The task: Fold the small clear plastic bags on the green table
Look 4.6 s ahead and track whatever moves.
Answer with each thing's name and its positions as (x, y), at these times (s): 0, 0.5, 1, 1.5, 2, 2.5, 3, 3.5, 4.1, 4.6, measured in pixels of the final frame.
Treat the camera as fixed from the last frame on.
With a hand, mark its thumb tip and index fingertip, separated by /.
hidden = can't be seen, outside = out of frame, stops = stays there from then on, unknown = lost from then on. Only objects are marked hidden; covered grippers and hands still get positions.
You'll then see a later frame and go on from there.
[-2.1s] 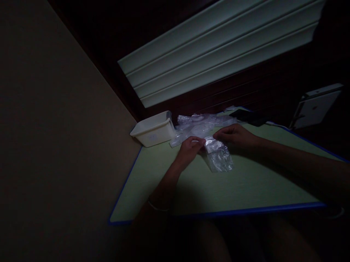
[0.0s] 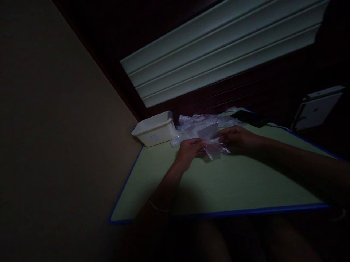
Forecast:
small clear plastic bag: (212, 143) (214, 145) (217, 147) (219, 146) (219, 145) (218, 146) (217, 146) (217, 149) (215, 148) (214, 145)
right hand: (218, 140)/(214, 139) (216, 142)/(214, 141) (214, 139)/(213, 138) (218, 144)/(213, 140) (218, 144)/(213, 144) (218, 145)/(213, 145) (218, 139)/(209, 132) (213, 143)/(214, 145) (214, 139)/(214, 144) unknown

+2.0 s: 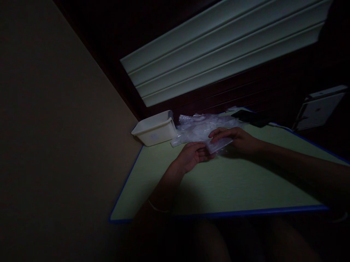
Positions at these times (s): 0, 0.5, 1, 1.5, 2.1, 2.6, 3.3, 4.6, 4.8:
right hand: (218, 144)/(213, 144) (218, 145)/(213, 145) (218, 139)/(210, 132) (213, 143)/(214, 145) (214, 139)/(214, 144) unknown

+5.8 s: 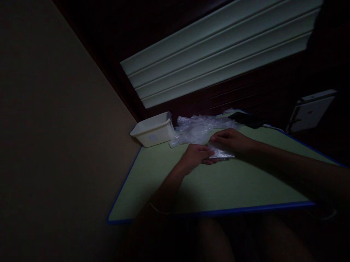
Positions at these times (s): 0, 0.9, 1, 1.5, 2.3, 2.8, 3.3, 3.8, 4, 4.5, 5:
small clear plastic bag: (220, 152) (200, 133) (204, 136) (207, 138) (207, 150) (206, 148) (208, 146) (208, 144) (207, 144) (207, 146) (208, 147)
left hand: (216, 152)/(214, 154) (196, 142)/(198, 139) (197, 144)/(200, 139) (202, 144)/(197, 131) (199, 135)/(198, 147) (196, 135)/(197, 145) (198, 133)/(201, 143) (199, 133)/(202, 141) (198, 133)/(201, 142) (197, 133)/(200, 143) (206, 133)/(205, 141)
right hand: (210, 141)/(212, 146) (213, 127)/(214, 141) (211, 130)/(209, 144) (210, 137)/(215, 143) (208, 147)/(214, 154) (212, 132)/(216, 147) (212, 132)/(215, 150) (213, 132)/(214, 147) (211, 133)/(212, 146) (209, 133)/(214, 146) (209, 135)/(211, 145)

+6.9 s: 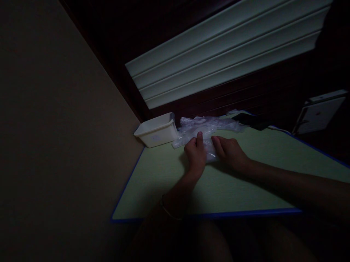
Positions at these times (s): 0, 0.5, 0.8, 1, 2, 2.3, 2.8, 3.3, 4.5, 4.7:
small clear plastic bag: (209, 150) (215, 146) (215, 144) (215, 147) (214, 149) (214, 154) (216, 159) (214, 141) (214, 146) (214, 146)
left hand: (199, 132)/(201, 147) (213, 138)/(213, 145) (209, 139)/(210, 143) (209, 139)/(210, 144) (207, 139)/(207, 140) (210, 143)/(211, 144) (214, 147)/(213, 151) (210, 144)/(209, 147) stops
right hand: (211, 138)/(215, 150) (218, 133)/(223, 145) (224, 125)/(224, 141) (216, 138)/(220, 145) (215, 140)/(221, 147) (214, 142)/(215, 145) (215, 147)/(216, 148) (217, 132)/(219, 133) (215, 144)/(217, 150) (215, 144)/(217, 148)

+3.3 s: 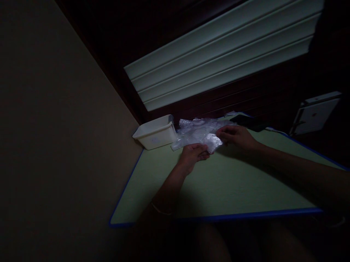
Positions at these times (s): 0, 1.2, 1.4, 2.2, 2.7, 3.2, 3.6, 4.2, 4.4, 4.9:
small clear plastic bag: (213, 143) (213, 148) (212, 148) (212, 145) (212, 147) (208, 146) (208, 147) (213, 149) (206, 138) (209, 137)
left hand: (209, 146)/(207, 148) (209, 148)/(209, 151) (208, 147)/(208, 149) (205, 146)/(205, 142) (203, 144)/(205, 146) (206, 147)/(202, 141) (209, 149)/(204, 142) (214, 156)/(218, 164) (208, 146)/(215, 149) (211, 147)/(217, 151)
right hand: (216, 134)/(217, 135) (214, 146)/(216, 152) (214, 145)/(215, 150) (218, 143)/(214, 142) (220, 140)/(216, 144) (215, 142)/(210, 138) (215, 143)/(215, 147) (215, 142)/(210, 139) (218, 136)/(209, 124) (213, 141)/(199, 142)

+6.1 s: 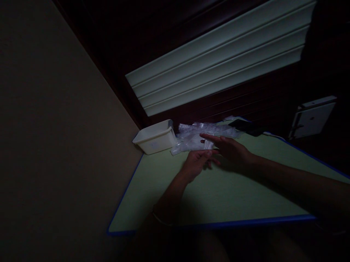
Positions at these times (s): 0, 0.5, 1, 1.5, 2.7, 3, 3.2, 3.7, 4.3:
left hand: (212, 151)/(218, 152) (213, 150)/(220, 152) (214, 151)/(221, 152) (215, 153)/(222, 157) (218, 155)/(225, 156) (214, 151)/(221, 154) (215, 152)/(221, 159) (218, 153)/(224, 153) (221, 154)/(227, 155)
right hand: (218, 137)/(202, 136) (220, 135)/(203, 133) (221, 131)/(205, 131) (213, 141)/(207, 141) (219, 130)/(208, 127) (215, 139)/(202, 139) (211, 145)/(200, 150) (213, 139)/(200, 144) (216, 135)/(204, 141)

